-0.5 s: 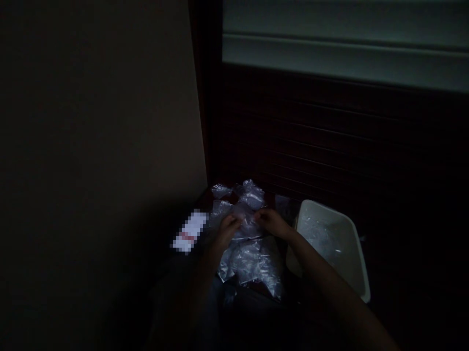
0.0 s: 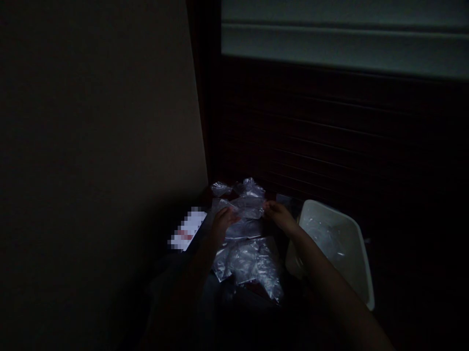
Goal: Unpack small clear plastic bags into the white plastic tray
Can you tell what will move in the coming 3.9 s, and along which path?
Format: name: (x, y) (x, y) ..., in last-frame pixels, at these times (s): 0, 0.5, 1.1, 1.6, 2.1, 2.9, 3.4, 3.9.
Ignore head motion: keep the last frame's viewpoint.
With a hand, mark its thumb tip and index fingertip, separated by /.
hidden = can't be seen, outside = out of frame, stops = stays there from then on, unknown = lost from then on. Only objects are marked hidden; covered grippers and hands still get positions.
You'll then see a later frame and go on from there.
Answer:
small clear plastic bag: (247, 209) (244, 214) (247, 212) (247, 200) (248, 202) (245, 224) (249, 216) (246, 216)
right hand: (262, 206)/(264, 210) (261, 206)/(260, 206) (260, 207)/(260, 210) (273, 201)/(273, 202) (277, 195)/(272, 197) (254, 214)/(256, 216) (267, 199)/(265, 204) (261, 208)/(263, 209)

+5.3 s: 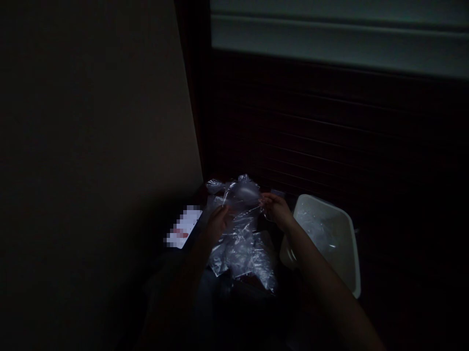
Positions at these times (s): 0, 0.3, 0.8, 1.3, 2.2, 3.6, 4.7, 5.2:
small clear plastic bag: (241, 203) (242, 203) (247, 201) (245, 200) (240, 206) (242, 206) (239, 213) (240, 213)
left hand: (229, 207)/(230, 208) (235, 212)/(234, 212) (237, 215)/(236, 215) (231, 208)/(231, 211) (224, 204)/(230, 207) (226, 206)/(225, 205) (227, 211)/(226, 206) (227, 208)/(224, 197)
right hand: (262, 202)/(262, 196) (260, 198)/(260, 195) (265, 193)/(266, 196) (264, 194)/(264, 196) (262, 196)/(260, 200) (258, 199)/(258, 199) (259, 201)/(259, 202) (257, 202)/(259, 194)

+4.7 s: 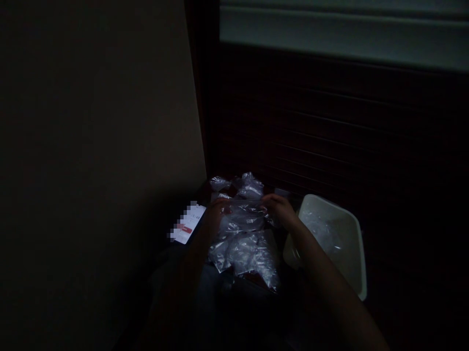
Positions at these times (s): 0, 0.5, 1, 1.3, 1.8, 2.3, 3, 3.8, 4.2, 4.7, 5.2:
right hand: (264, 199)/(263, 200) (261, 201)/(263, 193) (262, 203)/(262, 199) (262, 200)/(261, 199) (260, 206)/(262, 205) (260, 206)/(262, 202) (265, 200)/(264, 201) (263, 207)/(259, 203) (259, 211)/(256, 200) (265, 207)/(260, 202) (265, 209)/(258, 198)

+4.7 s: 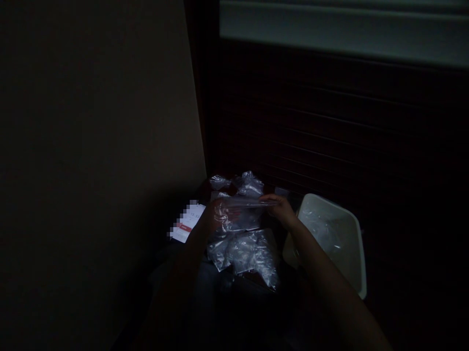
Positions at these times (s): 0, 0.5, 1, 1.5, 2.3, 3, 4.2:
left hand: (225, 206)/(232, 214) (228, 205)/(227, 203) (228, 202)/(226, 201) (224, 201)/(229, 200) (233, 204)/(234, 203) (231, 204)/(231, 199) (246, 201)/(246, 206)
right hand: (265, 206)/(260, 201) (265, 208)/(258, 197) (266, 196)/(260, 189) (253, 216)/(253, 212) (253, 209)/(253, 205) (259, 205)/(259, 201) (255, 209)/(251, 206)

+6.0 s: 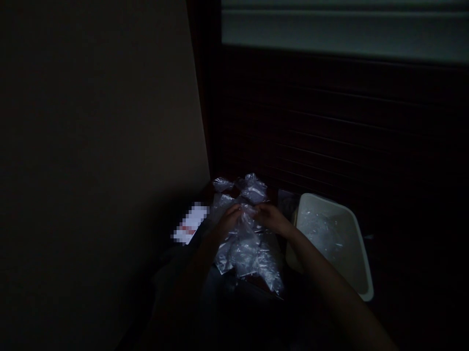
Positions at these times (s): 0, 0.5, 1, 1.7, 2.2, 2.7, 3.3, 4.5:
small clear plastic bag: (248, 216) (250, 205) (248, 214) (247, 214) (247, 213) (249, 211) (247, 213) (287, 189)
right hand: (251, 215)/(252, 214) (256, 206)/(261, 208) (254, 210)/(259, 214) (255, 212)/(257, 210) (257, 211)/(256, 207) (262, 207)/(259, 206) (261, 204)/(257, 200) (297, 189)/(295, 185)

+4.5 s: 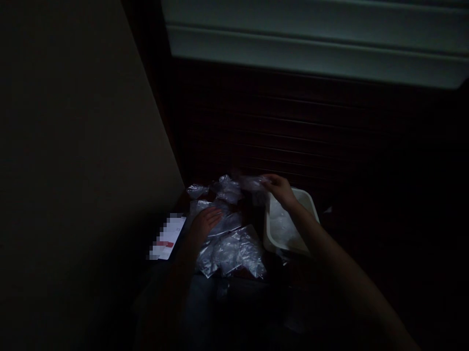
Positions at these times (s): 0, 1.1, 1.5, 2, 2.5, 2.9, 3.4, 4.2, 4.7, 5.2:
small clear plastic bag: (252, 183) (286, 215) stops
small clear plastic bag: hidden hidden hidden hidden hidden (218, 221) (223, 205) (223, 211) (222, 215) (225, 229)
left hand: (207, 213)/(213, 207) (207, 212)/(215, 209) (207, 211)/(215, 209) (206, 211)/(214, 209) (206, 209)/(209, 210) (203, 208)/(207, 209) (205, 208)/(207, 209) (221, 212)/(221, 213) (202, 203)/(206, 207) (194, 201)/(199, 215)
right hand: (262, 182)/(261, 179) (272, 215)/(272, 206) (271, 222)/(269, 216) (274, 207)/(275, 201) (236, 212)/(234, 211) (224, 221)/(221, 221) (229, 207)/(227, 209) (223, 206)/(227, 209) (232, 196)/(232, 197) (228, 207)/(228, 207)

